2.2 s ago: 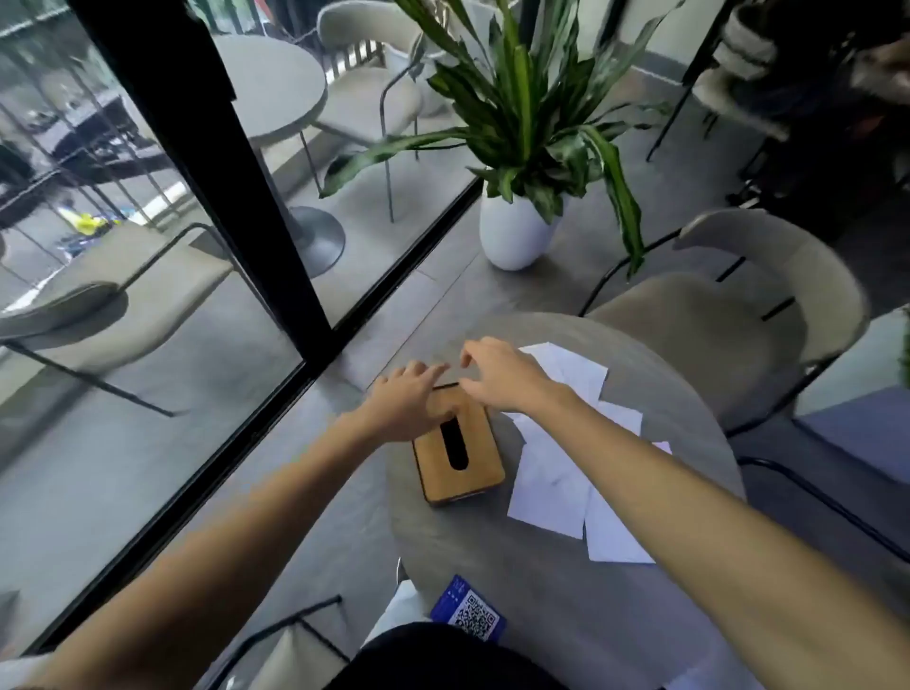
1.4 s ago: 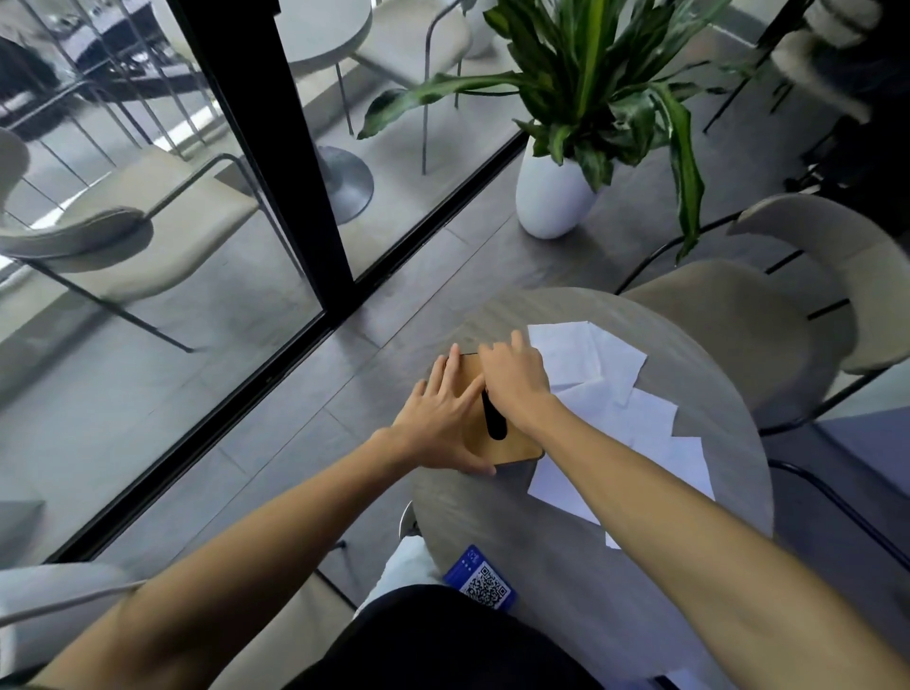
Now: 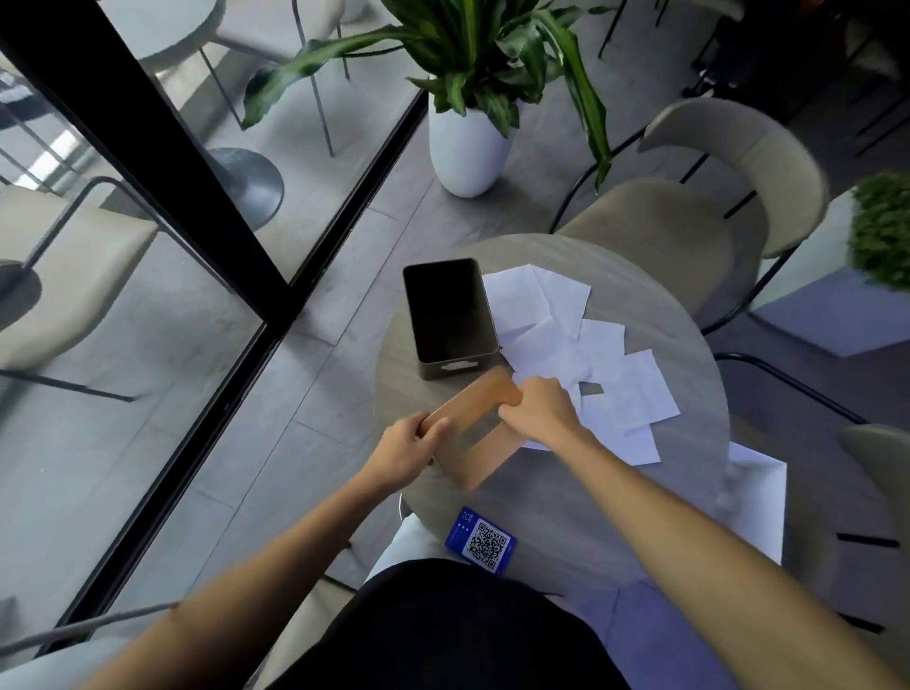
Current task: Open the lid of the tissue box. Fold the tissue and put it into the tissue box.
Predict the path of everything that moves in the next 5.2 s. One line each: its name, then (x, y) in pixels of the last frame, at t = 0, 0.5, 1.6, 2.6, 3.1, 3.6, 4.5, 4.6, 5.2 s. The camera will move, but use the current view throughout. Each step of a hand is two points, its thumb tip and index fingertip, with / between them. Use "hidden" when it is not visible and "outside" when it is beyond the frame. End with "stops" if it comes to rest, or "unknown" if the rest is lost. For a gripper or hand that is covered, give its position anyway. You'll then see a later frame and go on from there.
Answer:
wooden slotted tissue box lid: (475, 428) (443, 418) (426, 421) stops
white paper tissue: (547, 431) (547, 431) (557, 411) (547, 435) (524, 472) (513, 479) (556, 449) (568, 442) (569, 448)
left hand: (450, 420)/(444, 433) (423, 411)/(402, 386) (516, 426)/(524, 399) (521, 418)/(517, 403) (514, 414)/(510, 398) (521, 417)/(524, 389) (564, 385)/(564, 376) (575, 378)/(573, 385) (569, 370)/(557, 390)
right hand: (509, 409)/(521, 410) (471, 404)/(491, 422) (552, 428)/(567, 432) (535, 427)/(541, 434) (539, 425)/(544, 439) (540, 424)/(557, 411) (600, 402)/(617, 388) (607, 396)/(634, 382) (632, 398)/(628, 391)

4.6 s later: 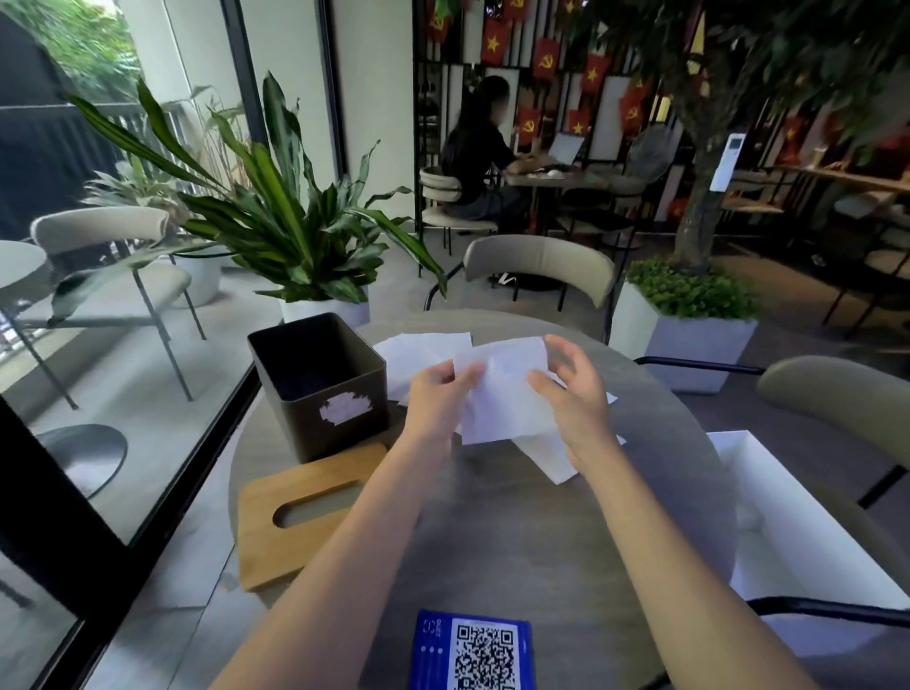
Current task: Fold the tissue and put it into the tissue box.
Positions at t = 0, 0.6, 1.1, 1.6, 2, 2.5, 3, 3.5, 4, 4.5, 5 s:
white paper tissue: (503, 390) (507, 397) (498, 399) (505, 392) (402, 319) (306, 352) (311, 364) (312, 378) (318, 386) (324, 389) (330, 390)
left hand: (484, 366)/(488, 379) (473, 357)/(473, 390) (471, 357)/(475, 391) (458, 354)/(469, 373) (351, 272)/(360, 312) (264, 310)/(251, 346) (266, 338)/(262, 359) (263, 361)/(262, 347) (277, 374)/(274, 357) (310, 374)/(312, 365) (305, 391)/(310, 384)
right hand: (529, 374)/(543, 343) (551, 356)/(546, 360) (511, 377)/(517, 370) (544, 368)/(551, 355) (450, 288)/(463, 264) (358, 323)/(344, 309) (349, 331)/(336, 335) (348, 353)/(331, 363) (348, 358)/(327, 361) (362, 368)/(349, 377) (365, 376)/(363, 379)

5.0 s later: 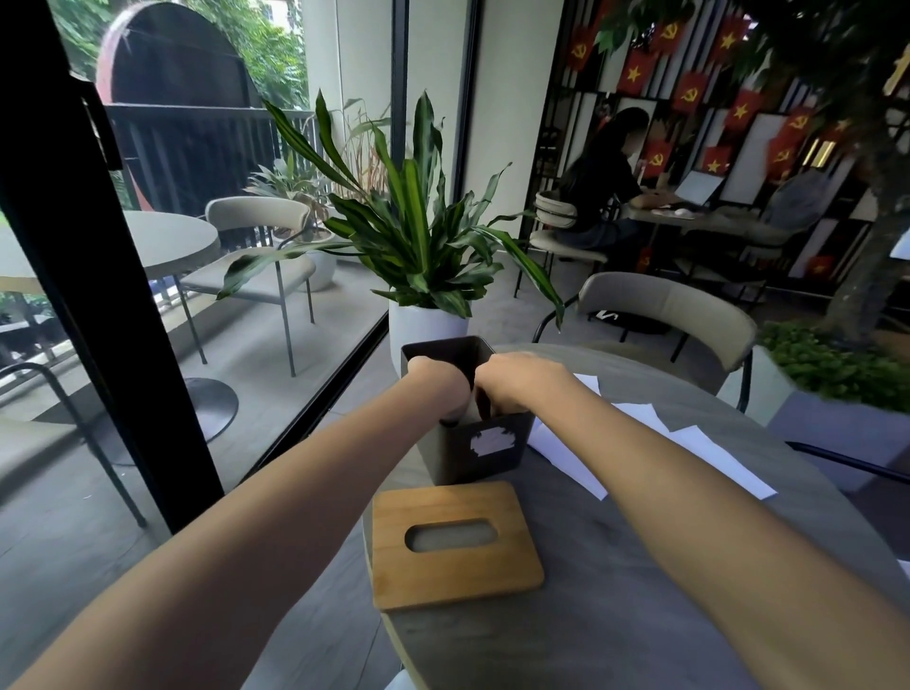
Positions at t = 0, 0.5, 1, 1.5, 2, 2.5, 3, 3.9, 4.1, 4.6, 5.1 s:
white paper tissue: (567, 455) (567, 455) (567, 455) (599, 452) (685, 469) (690, 434) (699, 441) (717, 441) (713, 440) (688, 422) (699, 472)
left hand: (442, 408)/(442, 400) (507, 336)/(482, 339) (621, 444)/(611, 441) (599, 485)/(594, 473) (646, 418)/(604, 384) (638, 412)/(622, 390) (638, 426)/(639, 439) (656, 461)/(657, 461) (654, 468)/(655, 455) (632, 413)/(633, 411) (647, 414)/(651, 447)
right hand: (500, 406)/(494, 406) (525, 353)/(496, 356) (622, 453)/(616, 450) (619, 439)/(619, 439) (681, 415)/(667, 406) (682, 429)/(676, 416) (686, 423)/(689, 457) (736, 417)/(721, 413) (737, 419)/(722, 417) (705, 432)/(719, 408) (689, 427)/(674, 425)

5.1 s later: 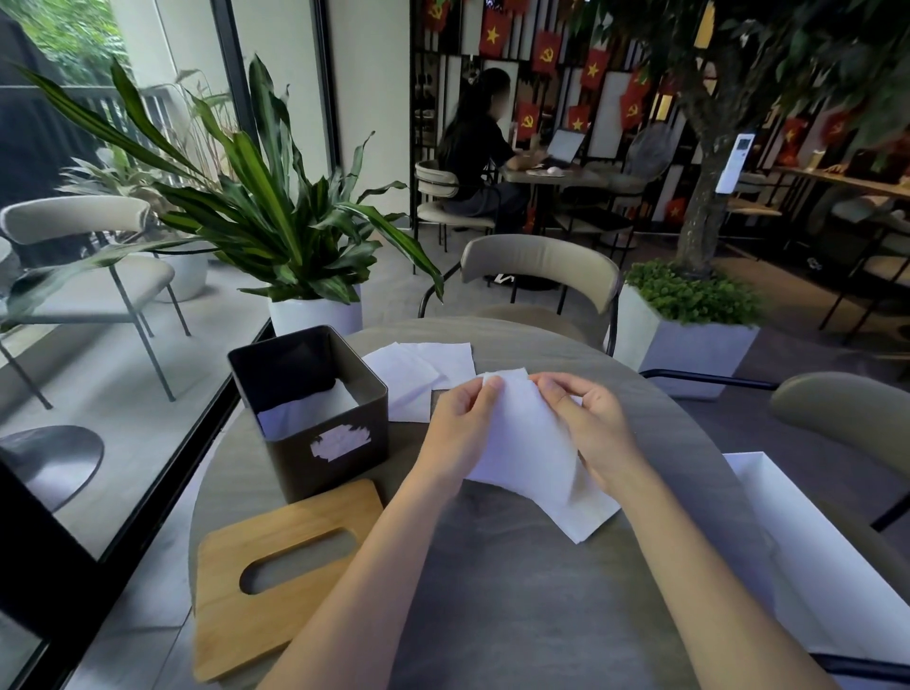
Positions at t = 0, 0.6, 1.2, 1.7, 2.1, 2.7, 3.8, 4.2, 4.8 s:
white paper tissue: (522, 432) (515, 447) (515, 443) (523, 417) (413, 347) (307, 393) (313, 406) (322, 403) (309, 408)
left hand: (497, 376)/(508, 408) (491, 374)/(508, 385) (480, 369)/(494, 372) (486, 392)/(473, 421) (372, 317)/(360, 278) (260, 366)/(266, 373) (300, 415)/(299, 404) (317, 392)/(310, 376) (506, 386)/(493, 387)
right hand: (541, 380)/(529, 381) (525, 393)/(516, 394) (523, 400)/(518, 415) (550, 379)/(547, 379) (450, 305)/(468, 303) (340, 351)/(325, 361) (358, 386)/(348, 395) (352, 369)/(338, 384) (519, 395)/(510, 412)

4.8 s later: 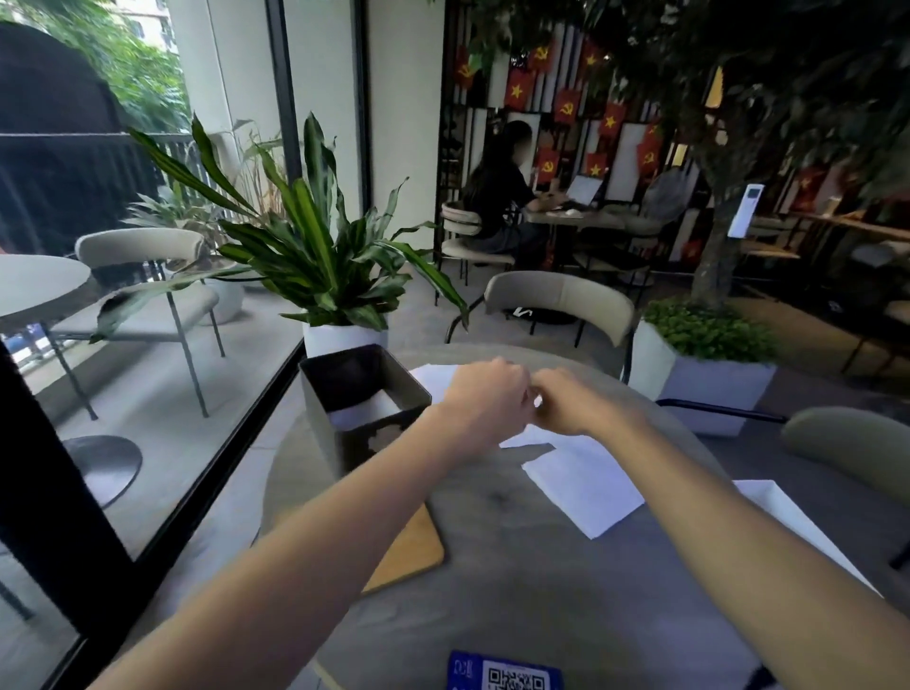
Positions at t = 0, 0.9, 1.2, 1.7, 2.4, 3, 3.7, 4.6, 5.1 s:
white paper tissue: (586, 488) (569, 491) (553, 497) (543, 502) (540, 502) (546, 495) (525, 476) (534, 430) (442, 362)
left hand: (530, 399)/(518, 401) (522, 476)/(522, 459) (505, 471)/(508, 450) (511, 500)/(485, 454) (528, 512)/(496, 460) (531, 505)/(508, 448) (488, 455)/(488, 448) (512, 411)/(496, 421) (428, 324)/(418, 368)
right hand: (541, 409)/(532, 424) (590, 447)/(595, 452) (582, 442)/(581, 445) (566, 459)/(553, 459) (581, 491)/(569, 492) (545, 461)/(556, 428) (557, 455)/(553, 452) (567, 385)/(567, 380) (497, 345)/(489, 338)

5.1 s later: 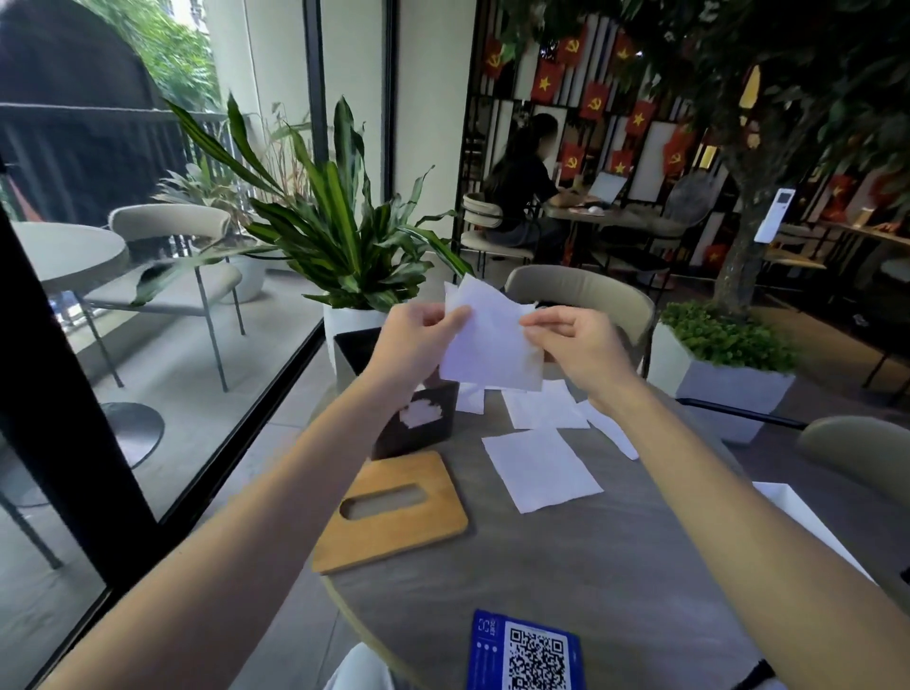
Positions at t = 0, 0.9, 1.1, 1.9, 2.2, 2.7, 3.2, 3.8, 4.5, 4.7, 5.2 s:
white paper tissue: (491, 337) (402, 384) (400, 386) (401, 392) stops
left hand: (468, 305)/(455, 347) (373, 357)/(379, 352) (372, 373)/(381, 361) (386, 384)/(388, 381) (383, 385)/(385, 382) (386, 393)/(388, 387) (391, 384)/(394, 391) (405, 400)/(399, 396) (484, 329)/(469, 335) (542, 380)/(523, 398) (542, 475)/(524, 436)
right hand: (532, 330)/(524, 323) (431, 371)/(414, 377) (429, 370)/(413, 375) (436, 377)/(432, 384) (439, 377)/(434, 380) (436, 387)/(423, 395) (435, 383)/(437, 391) (433, 387)/(441, 391) (486, 341)/(486, 356) (550, 396)/(545, 409) (576, 460)/(567, 452)

